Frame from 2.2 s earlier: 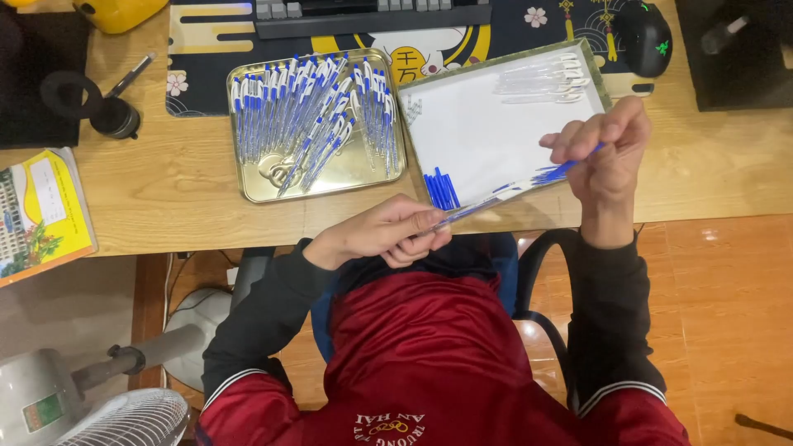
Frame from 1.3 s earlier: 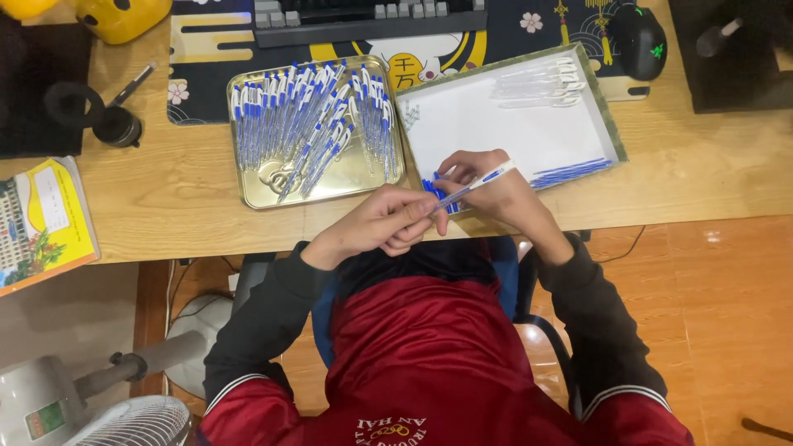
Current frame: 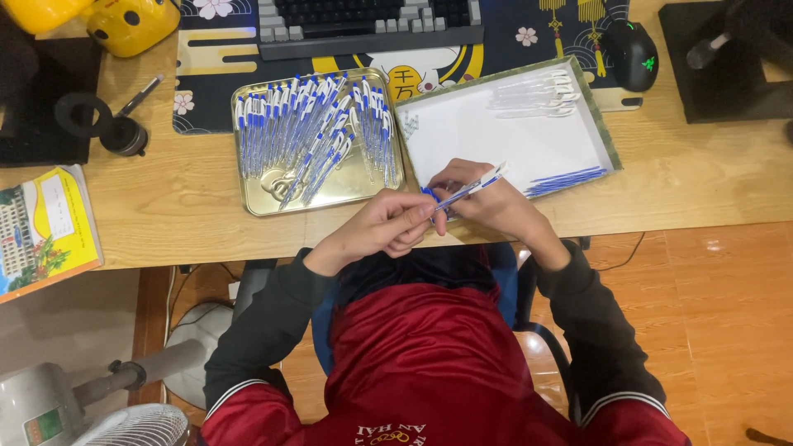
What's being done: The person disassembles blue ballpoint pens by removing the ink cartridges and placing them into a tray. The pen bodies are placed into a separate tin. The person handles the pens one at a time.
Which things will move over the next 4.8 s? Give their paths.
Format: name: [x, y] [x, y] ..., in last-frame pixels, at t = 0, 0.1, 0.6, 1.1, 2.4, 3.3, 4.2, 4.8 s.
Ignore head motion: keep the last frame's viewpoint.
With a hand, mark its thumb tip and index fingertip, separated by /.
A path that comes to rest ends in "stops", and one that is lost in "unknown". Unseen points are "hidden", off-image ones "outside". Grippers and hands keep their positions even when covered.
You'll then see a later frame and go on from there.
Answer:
clear pen barrel with white clip: [468, 190] [469, 190] [446, 174] [420, 165] [436, 148] [434, 146] [433, 169] [423, 178]
thin blue ink cartridge: hidden hidden hidden hidden [525, 120] [566, 173] [576, 169] hidden
left hand: [428, 203]/[442, 231] [429, 203]/[443, 231] [403, 186]/[425, 197] [402, 167]/[411, 147] [404, 165]/[415, 154] [401, 159]/[413, 154] [411, 172]/[422, 159] [410, 185]/[428, 173]
right hand: [432, 195]/[429, 186] [434, 198]/[430, 185] [490, 143]/[458, 143] [455, 181]/[447, 164] [550, 108]/[544, 106] [560, 157]/[558, 156] [469, 182]/[453, 163] [460, 187]/[451, 177]

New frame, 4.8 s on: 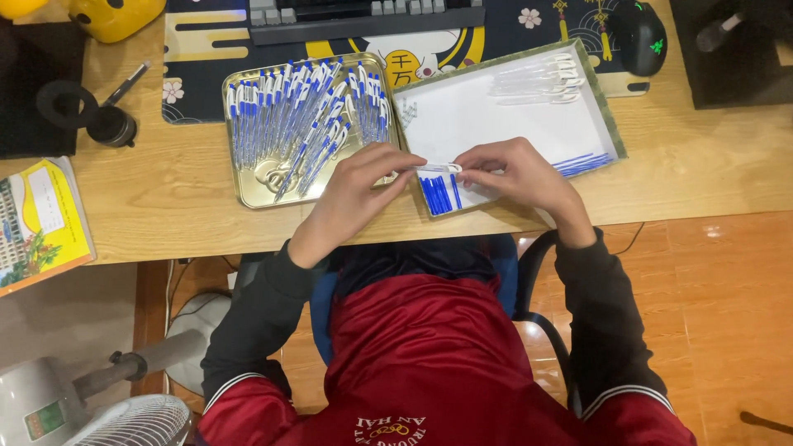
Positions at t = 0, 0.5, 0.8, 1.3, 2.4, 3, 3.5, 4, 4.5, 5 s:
clear pen barrel with white clip: [421, 168] [424, 170] [421, 159] [401, 140] [393, 124] [438, 121] [541, 71] [540, 72] [537, 66] hidden
left hand: [408, 176]/[427, 164] [410, 179]/[426, 167] [402, 170]/[418, 154] [386, 149]/[395, 136] [371, 132]/[378, 121] [388, 145]/[396, 130] [373, 142]/[378, 117] [378, 144]/[386, 122] [360, 147]/[356, 123] [347, 153]/[352, 139]
right hand: [460, 177]/[450, 167] [469, 184]/[458, 173] [470, 171]/[462, 163] [447, 132]/[449, 128] [435, 117]/[415, 104] [471, 118]/[465, 104] [566, 80]/[570, 66] [584, 71]/[585, 52] [573, 72]/[567, 56] [550, 77]/[536, 71]

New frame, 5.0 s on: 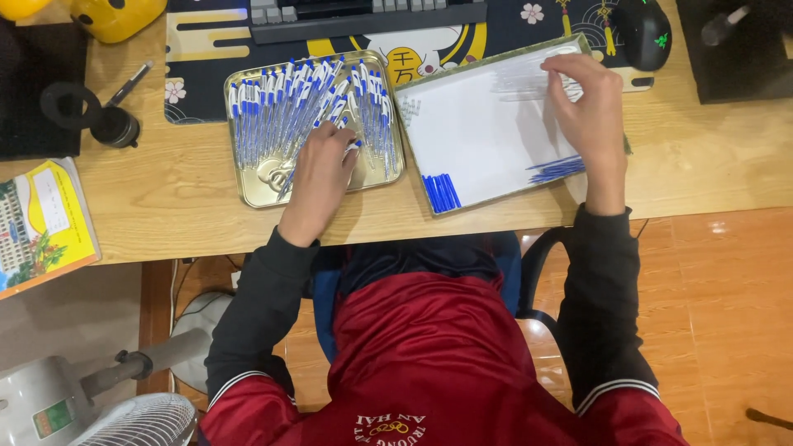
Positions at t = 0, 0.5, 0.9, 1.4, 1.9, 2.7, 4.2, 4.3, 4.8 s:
clear pen barrel with white and blue clip: [347, 147] [378, 147] [406, 162] [428, 142] [430, 126] [441, 133] [435, 145] [428, 142] [421, 131]
short blue pen plunger: [358, 144] [397, 133] [424, 131] [465, 128] [469, 102] [476, 104] [498, 136] [503, 132] [489, 147]
left hand: [349, 151]/[354, 137] [390, 149]/[401, 129] [409, 171]/[419, 154] [392, 162]/[405, 149] [390, 161]/[395, 146] [409, 174]/[415, 156] [375, 148]/[391, 145] [370, 147]/[386, 141] [360, 131]/[378, 129]
right hand: [553, 72]/[539, 67] [444, 144]/[430, 132] [437, 158]/[426, 153] [473, 131]/[467, 120] [463, 170]/[458, 171] [436, 182]/[434, 182] [519, 133]/[510, 140] [533, 123]/[526, 133] [506, 155]/[495, 141]

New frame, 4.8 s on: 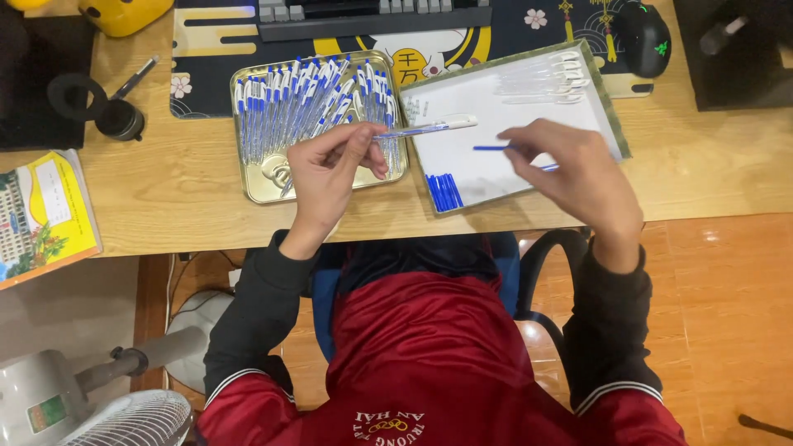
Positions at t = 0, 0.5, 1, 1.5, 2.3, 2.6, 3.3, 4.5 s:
clear pen barrel with white and blue clip: [428, 129] [427, 133] [427, 136] [431, 156] [407, 129] [407, 122] [414, 121] [421, 126]
short blue pen plunger: [493, 147] [449, 193] [486, 197] stops
thin blue ink cartridge: hidden hidden hidden hidden [464, 132] [485, 119] [571, 150] hidden
left hand: [367, 128]/[385, 126] [370, 133]/[385, 130] [371, 133]/[387, 130] [399, 152]/[407, 145] [376, 129]/[378, 118] stops
right hand: [509, 155]/[499, 141] [439, 197]/[440, 197] [470, 164]/[464, 136] [459, 170]/[447, 149] [490, 144]/[476, 132] [506, 128]/[493, 117] [591, 146]/[579, 146] [524, 139]/[516, 110]

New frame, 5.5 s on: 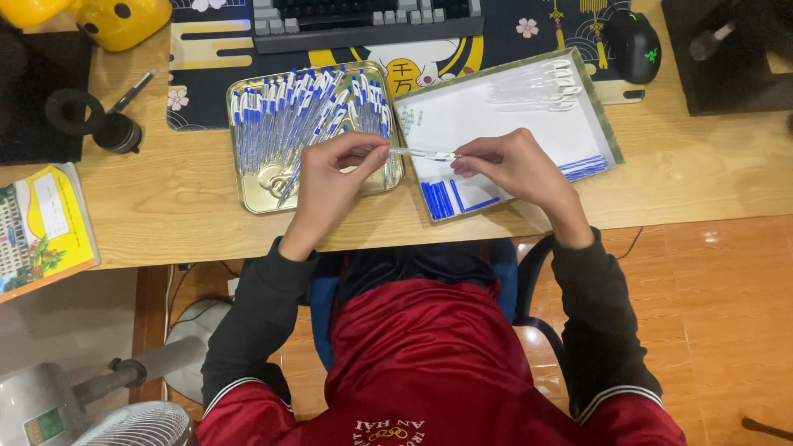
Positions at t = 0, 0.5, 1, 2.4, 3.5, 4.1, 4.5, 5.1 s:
clear pen barrel with white and blue clip: [413, 152] [398, 128] [400, 128] [537, 96] [535, 89] hidden hidden hidden
clear ballpoint pen with white clip: hidden hidden hidden hidden [350, 140] [381, 112] [453, 175] [456, 161]
short blue pen plunger: hidden hidden hidden hidden hidden [410, 85] [424, 85] [447, 85]
left hand: [387, 151]/[389, 141] [365, 130]/[367, 120] [368, 132]/[371, 124] [373, 165]/[369, 136] [390, 163]/[380, 160] [359, 133]/[370, 113] [419, 184]/[437, 171] [412, 172]/[423, 165]
right hand: [460, 164]/[452, 155] [451, 128]/[447, 121] [416, 120]/[415, 118] [573, 93]/[576, 80] [574, 81]/[568, 74] [536, 89]/[528, 81] [488, 153]/[472, 144] [490, 160]/[476, 147]

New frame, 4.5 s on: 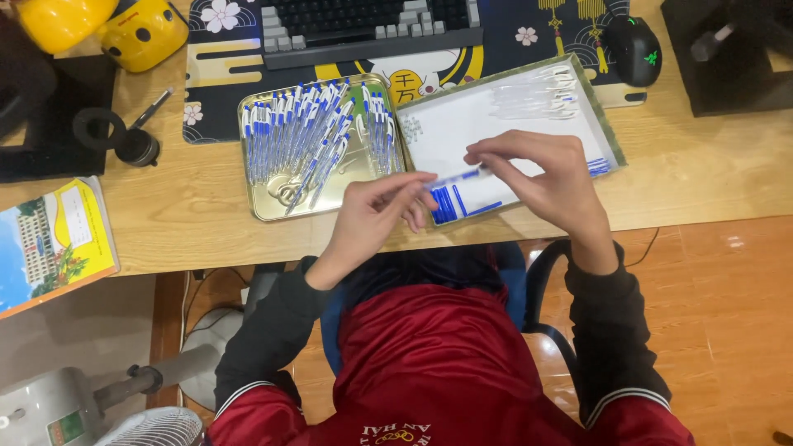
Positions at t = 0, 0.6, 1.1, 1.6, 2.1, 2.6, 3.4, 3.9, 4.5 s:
clear ballpoint pen with white clip: [449, 180] [450, 166] [435, 128] [441, 142] [438, 146] [439, 150] [441, 141] [441, 147] [442, 152]
short blue pen plunger: [420, 95] [442, 94] [461, 94] [475, 108] [463, 114] [463, 116] [484, 121] [495, 131] [506, 137]
left hand: [416, 189]/[434, 177] [409, 178]/[420, 171] [401, 172]/[417, 167] [413, 185]/[414, 171] [419, 191]/[418, 176] [420, 195]/[421, 179] [400, 171]/[406, 155] [394, 167]/[403, 156] [394, 164]/[405, 159]
right hand: [481, 157]/[465, 149] [484, 165]/[468, 152] [500, 134]/[484, 114] [442, 187]/[439, 190] [432, 190]/[438, 192] [428, 199]/[440, 202] [483, 140]/[485, 106] [505, 129]/[501, 118] [506, 148]/[511, 130]

